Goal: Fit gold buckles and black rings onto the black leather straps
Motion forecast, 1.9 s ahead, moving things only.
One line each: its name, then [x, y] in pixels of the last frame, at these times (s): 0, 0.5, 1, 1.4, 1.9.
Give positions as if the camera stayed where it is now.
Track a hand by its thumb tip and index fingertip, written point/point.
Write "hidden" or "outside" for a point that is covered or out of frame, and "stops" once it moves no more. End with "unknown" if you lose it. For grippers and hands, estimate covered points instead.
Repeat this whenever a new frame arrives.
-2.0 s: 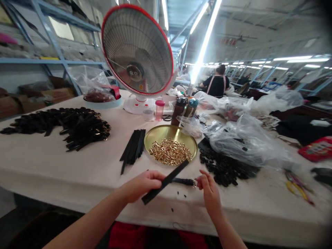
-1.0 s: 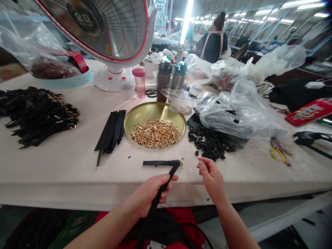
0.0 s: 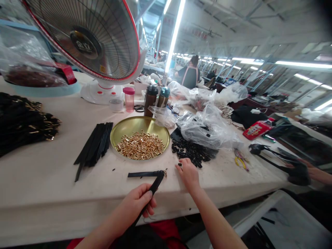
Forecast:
black leather strap: [148, 196] [153, 188] [158, 182] [153, 196] [150, 195]
small black ring: hidden [187, 154] [170, 172] [159, 193] [153, 193]
left hand: [156, 192]/[156, 195] [159, 189]/[158, 193] [163, 182]/[163, 188] [156, 196]/[154, 203] [147, 199]/[147, 208]
right hand: [180, 164]/[180, 162] [188, 154]/[188, 157] [173, 173]/[172, 169] [161, 192]/[161, 188] [156, 191]/[156, 188]

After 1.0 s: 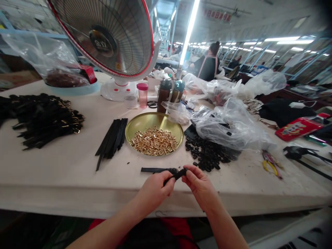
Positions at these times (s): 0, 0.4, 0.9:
black leather strap: [170, 180] [165, 194] [162, 192]
small black ring: [184, 171] [172, 191] [165, 190]
left hand: [176, 181]/[175, 187] [169, 194]/[167, 201] [159, 196]/[159, 205]
right hand: [187, 172]/[185, 168] [174, 191]/[174, 186] [169, 188]/[168, 185]

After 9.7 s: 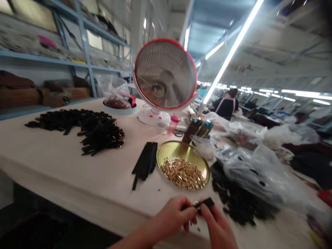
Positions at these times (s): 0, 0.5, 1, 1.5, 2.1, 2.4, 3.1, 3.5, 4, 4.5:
black leather strap: [187, 207] [195, 210] [202, 216] [200, 218] [201, 215] [200, 216] [198, 208] [197, 209] [195, 218] [193, 221]
gold buckle: [197, 205] [200, 212] [206, 215] [205, 216] [207, 218] [202, 215] hidden hidden hidden hidden
small black ring: hidden hidden hidden hidden hidden hidden hidden hidden [223, 197] [212, 196]
left hand: [197, 212]/[194, 216] [202, 215]/[196, 219] [209, 222]/[202, 225] [210, 223]/[203, 226] [209, 218]/[202, 224] [207, 219]/[200, 224] [204, 212]/[202, 214] [204, 212]/[201, 215] [202, 220]/[200, 220] [200, 222]/[198, 223]

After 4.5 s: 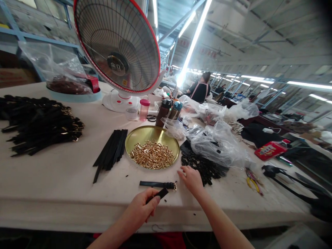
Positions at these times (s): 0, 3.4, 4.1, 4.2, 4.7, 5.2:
black leather strap: [155, 198] [151, 192] [160, 195] [161, 196] [160, 205] [159, 206]
gold buckle: hidden [155, 190] [165, 194] [167, 194] [174, 196] [175, 200]
small black ring: [179, 171] [159, 189] [165, 196] [166, 197] [169, 201] [169, 201]
left hand: [159, 197]/[160, 198] [151, 197]/[157, 181] [163, 197]/[160, 190] [163, 198]/[159, 193] [161, 211]/[162, 211] [159, 215]/[165, 204]
right hand: [182, 171]/[183, 170] [159, 183]/[155, 181] [167, 193]/[162, 193] [168, 195]/[163, 196] [172, 200]/[171, 203] [165, 201]/[167, 195]

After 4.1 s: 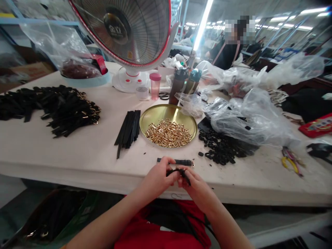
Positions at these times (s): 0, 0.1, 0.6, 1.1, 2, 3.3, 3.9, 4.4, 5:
black leather strap: [176, 172] [177, 172] [177, 180] [176, 181] [179, 189] [178, 187] [178, 192] [177, 190] [177, 199]
gold buckle: [182, 170] [183, 171] [191, 173] [192, 176] [195, 187] [196, 187] [196, 190] [195, 189] [197, 198]
small black ring: hidden hidden hidden hidden [179, 189] [179, 188] [179, 193] [178, 190] [179, 199]
small black ring: [182, 172] [183, 173] [186, 177] [186, 177] [190, 186] [191, 186] [190, 189] [190, 188] [191, 195]
left hand: [179, 173]/[176, 166] [179, 174]/[175, 169] [178, 185]/[179, 185] [176, 188]/[182, 179] [178, 193]/[183, 192] [177, 194]/[181, 181] [176, 195]/[184, 186] [177, 195]/[174, 200] [180, 194]/[175, 206]
right hand: [184, 170]/[178, 169] [185, 172]/[179, 172] [190, 177]/[188, 179] [182, 176]/[184, 172] [183, 187]/[185, 188] [183, 184]/[185, 186] [182, 190]/[183, 192] [182, 186]/[184, 188] [184, 195]/[180, 188]

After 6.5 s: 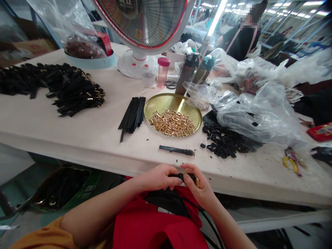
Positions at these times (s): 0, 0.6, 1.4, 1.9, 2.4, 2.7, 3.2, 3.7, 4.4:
black leather strap: [179, 177] [182, 180] [179, 163] [180, 153] [176, 151] [176, 149] stops
black leather strap: hidden hidden hidden hidden hidden [133, 111] [144, 135] [176, 169] [172, 175]
gold buckle: [198, 182] [198, 183] [195, 167] [193, 158] [194, 156] [194, 155] stops
small black ring: [181, 177] [183, 180] hidden hidden hidden hidden [186, 151] hidden hidden
small black ring: [192, 178] [193, 179] hidden hidden hidden hidden [190, 152] hidden hidden
small black ring: hidden hidden hidden hidden hidden hidden [219, 145] [205, 143] [196, 156]
left hand: [180, 183]/[175, 187] [181, 182]/[177, 191] [181, 168]/[177, 173] [181, 160]/[181, 165] [141, 123]/[138, 121] [125, 117]/[124, 119] [146, 130]/[142, 129] [187, 164]/[190, 163] [183, 170]/[186, 169]

